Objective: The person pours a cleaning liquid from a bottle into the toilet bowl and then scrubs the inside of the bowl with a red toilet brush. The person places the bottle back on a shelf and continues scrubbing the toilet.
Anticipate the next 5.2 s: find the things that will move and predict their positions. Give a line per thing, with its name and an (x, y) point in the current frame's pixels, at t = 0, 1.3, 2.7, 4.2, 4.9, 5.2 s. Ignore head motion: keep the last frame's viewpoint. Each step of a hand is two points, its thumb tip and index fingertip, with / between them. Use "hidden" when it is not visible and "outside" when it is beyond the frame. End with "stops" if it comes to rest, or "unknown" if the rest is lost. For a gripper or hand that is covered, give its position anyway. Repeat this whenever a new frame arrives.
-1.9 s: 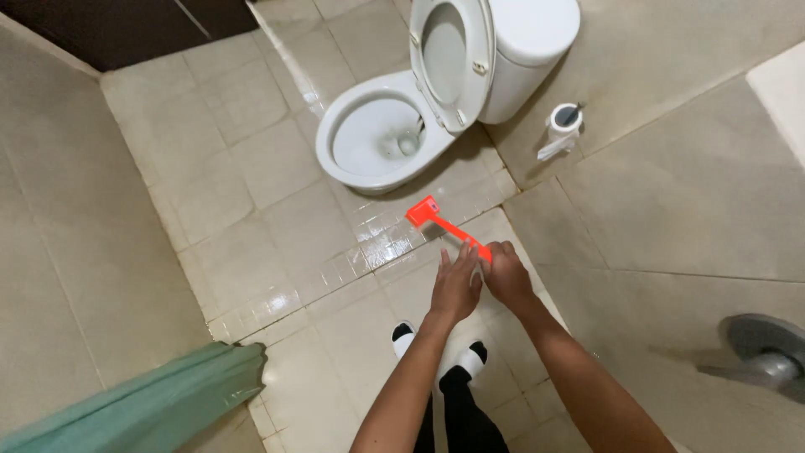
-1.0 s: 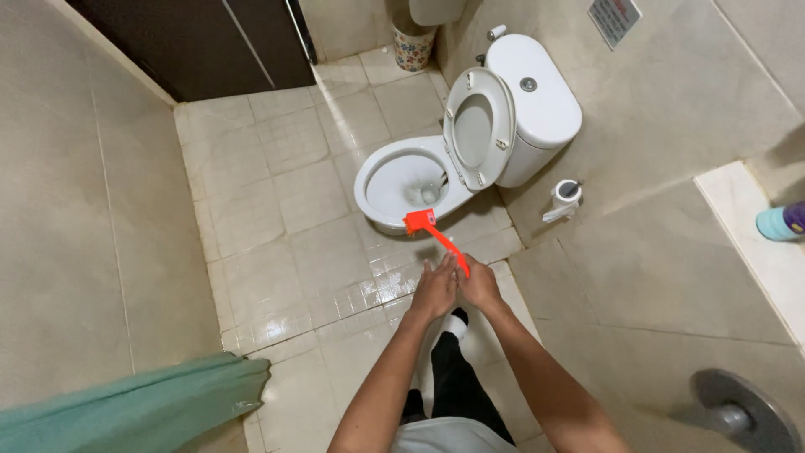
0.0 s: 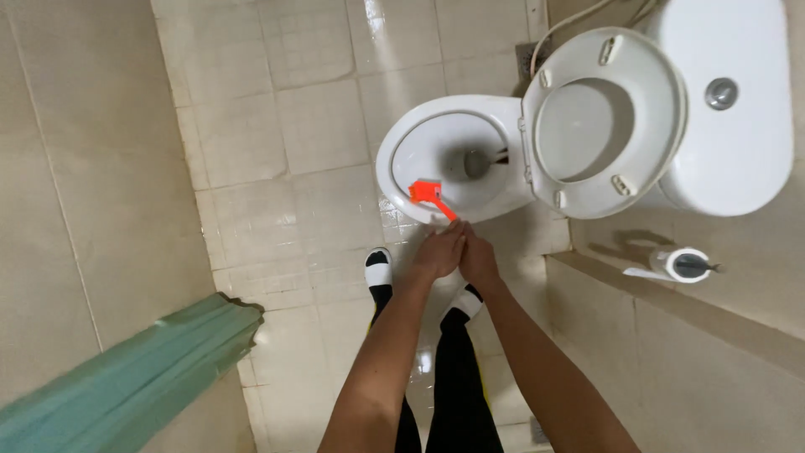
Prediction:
red toilet brush: (439, 204) (442, 191) (477, 210) (473, 210) (453, 209) (451, 191)
left hand: (462, 239)/(463, 221) (449, 223)/(450, 209) (486, 232)/(489, 219) (477, 236)/(481, 223) (458, 238)/(461, 223) (454, 216)/(456, 201)
right hand: (459, 241)/(463, 221) (450, 223)/(456, 205) (486, 238)/(494, 226) (476, 238)/(486, 227) (458, 245)/(466, 227) (453, 220)/(464, 205)

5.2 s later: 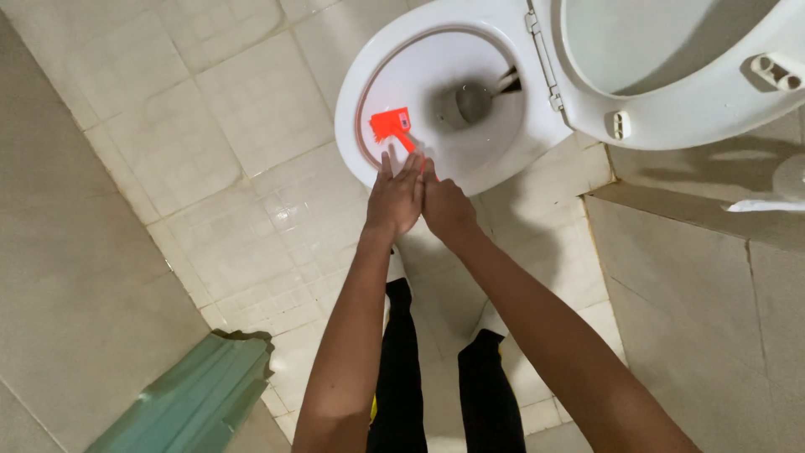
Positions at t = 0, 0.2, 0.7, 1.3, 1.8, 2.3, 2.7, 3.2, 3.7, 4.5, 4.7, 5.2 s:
red toilet brush: (405, 141) (401, 171) (401, 138) (404, 124) (409, 146) (406, 115) (399, 98) (380, 151) (368, 223) (321, 156) (305, 134) (312, 80)
left hand: (421, 178)/(418, 154) (421, 216)/(418, 190) (422, 180)/(419, 155) (416, 168)/(417, 143) (420, 198)/(422, 170) (410, 165)/(416, 140) (399, 151)/(409, 129) (375, 204)/(388, 177) (362, 275)/(376, 245) (307, 203)/(328, 181) (288, 180)/(312, 164) (287, 124)/(315, 116)
right hand: (421, 186)/(432, 158) (425, 227)/(429, 194) (422, 193)/(433, 161) (412, 181)/(429, 152) (417, 205)/(434, 177) (399, 172)/(424, 152) (391, 154)/(411, 141) (373, 216)/(397, 189) (365, 282)/(388, 253) (291, 212)/(328, 195) (263, 182)/(299, 176) (263, 110)/(290, 122)

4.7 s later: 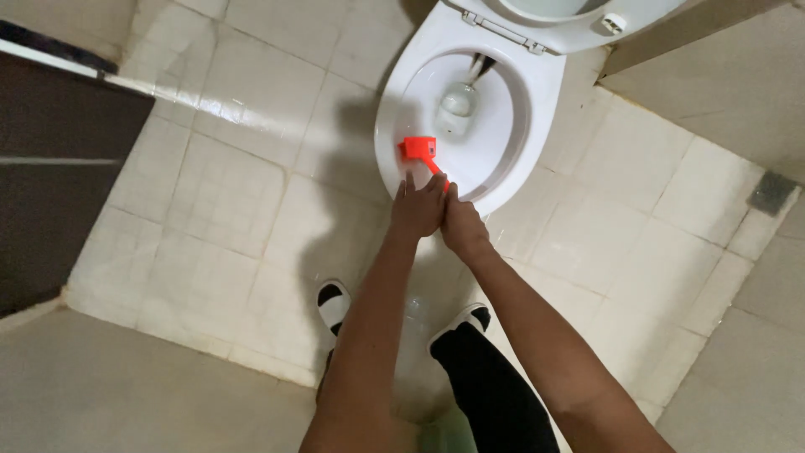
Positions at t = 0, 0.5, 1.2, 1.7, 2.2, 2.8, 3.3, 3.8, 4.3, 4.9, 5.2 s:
red toilet brush: (431, 165) (399, 132) (401, 122) (383, 151) (390, 184) (399, 188) (398, 189) (390, 186) (426, 181) (441, 166) (448, 163)
left hand: (444, 198)/(443, 177) (408, 169)/(413, 150) (422, 147)/(425, 129) (397, 177)/(400, 152) (406, 206)/(411, 180) (408, 212)/(415, 187) (403, 205)/(410, 184) (398, 203)/(402, 182) (431, 199)/(437, 176) (433, 184)/(449, 162) (440, 178)/(455, 157)
right hand: (443, 209)/(452, 189) (398, 174)/(412, 167) (424, 152)/(428, 147) (402, 182)/(406, 165) (416, 209)/(417, 187) (424, 213)/(423, 191) (424, 214)/(423, 193) (413, 214)/(415, 191) (442, 212)/(444, 197) (450, 198)/(450, 193) (453, 198)/(454, 185)

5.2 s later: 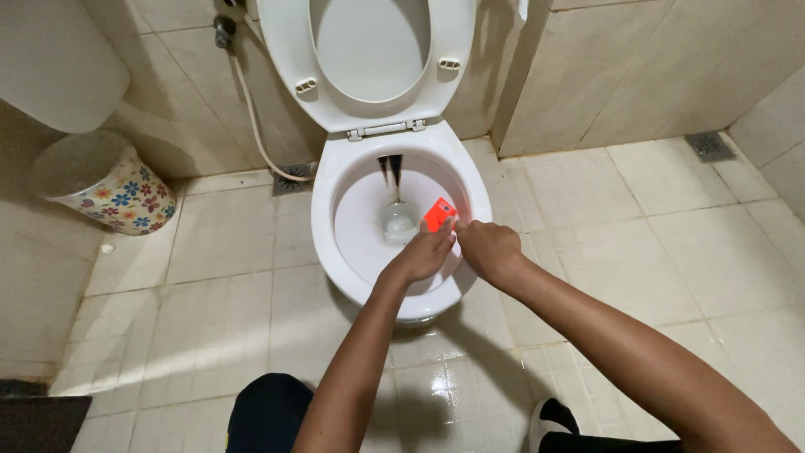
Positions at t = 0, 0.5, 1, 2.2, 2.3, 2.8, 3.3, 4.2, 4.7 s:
red toilet brush: (450, 220) (442, 194) (438, 191) (443, 242) (436, 245) (444, 258) (401, 246) (383, 212) (397, 241)
left hand: (452, 238)/(453, 217) (436, 225)/(444, 191) (435, 225)/(438, 191) (444, 262)/(450, 235) (439, 265)/(445, 237) (450, 276)/(451, 246) (415, 262)/(409, 247) (397, 218)/(392, 210) (414, 245)/(407, 245)
right hand: (477, 246)/(470, 236) (463, 225)/(456, 206) (460, 213)/(454, 202) (476, 247)/(463, 238) (476, 251)/(460, 240) (482, 260)/(467, 249) (429, 262)/(425, 251) (401, 230)/(399, 223) (425, 246)/(416, 238)

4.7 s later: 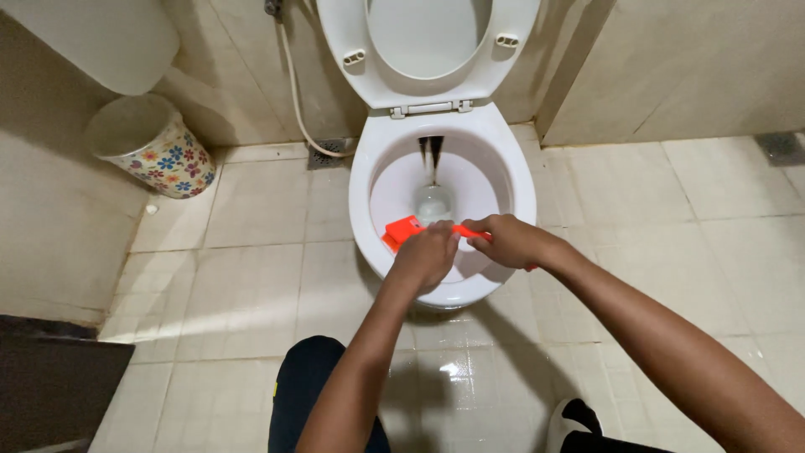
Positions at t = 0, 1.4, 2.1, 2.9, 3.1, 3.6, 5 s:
red toilet brush: (438, 229) (461, 249) (458, 241) (481, 251) (467, 247) (478, 244) (422, 222)
left hand: (456, 235)/(448, 233) (478, 261)/(467, 240) (475, 255)/(461, 234) (497, 263)/(484, 244) (480, 261)/(468, 240) (498, 259)/(483, 235) (430, 225)/(426, 221)
right hand: (468, 237)/(458, 227) (496, 257)/(480, 241) (491, 253)/(481, 238) (512, 258)/(501, 247) (494, 260)/(492, 254) (514, 249)/(502, 238) (442, 227)/(445, 228)

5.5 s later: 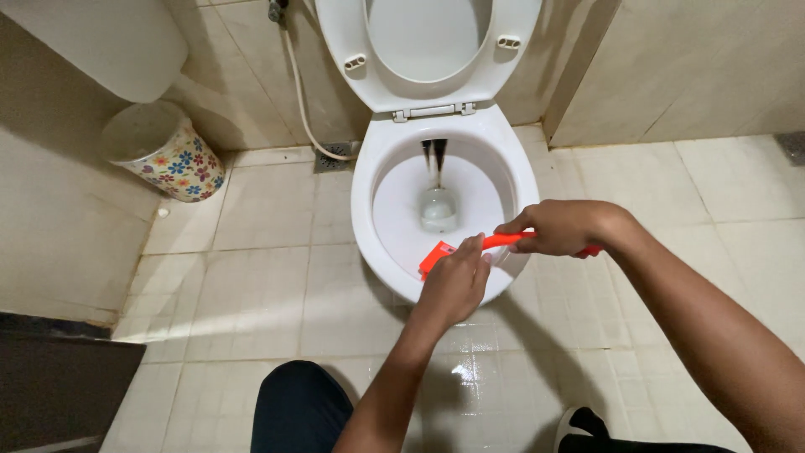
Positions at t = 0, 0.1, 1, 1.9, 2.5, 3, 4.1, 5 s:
red toilet brush: (478, 244) (470, 246) (462, 225) (476, 240) (446, 232) (460, 247) (459, 255) (457, 244)
left hand: (486, 257)/(478, 236) (478, 257)/(469, 238) (478, 234)/(467, 220) (499, 250)/(485, 248) (459, 243)/(449, 240) (475, 260)/(463, 243) (476, 267)/(464, 253) (468, 247)/(461, 248)
right hand: (518, 250)/(501, 240) (506, 252)/(490, 236) (487, 238)/(478, 225) (504, 248)/(508, 249) (476, 251)/(470, 241) (505, 275)/(488, 245) (525, 303)/(494, 259) (496, 270)/(486, 247)

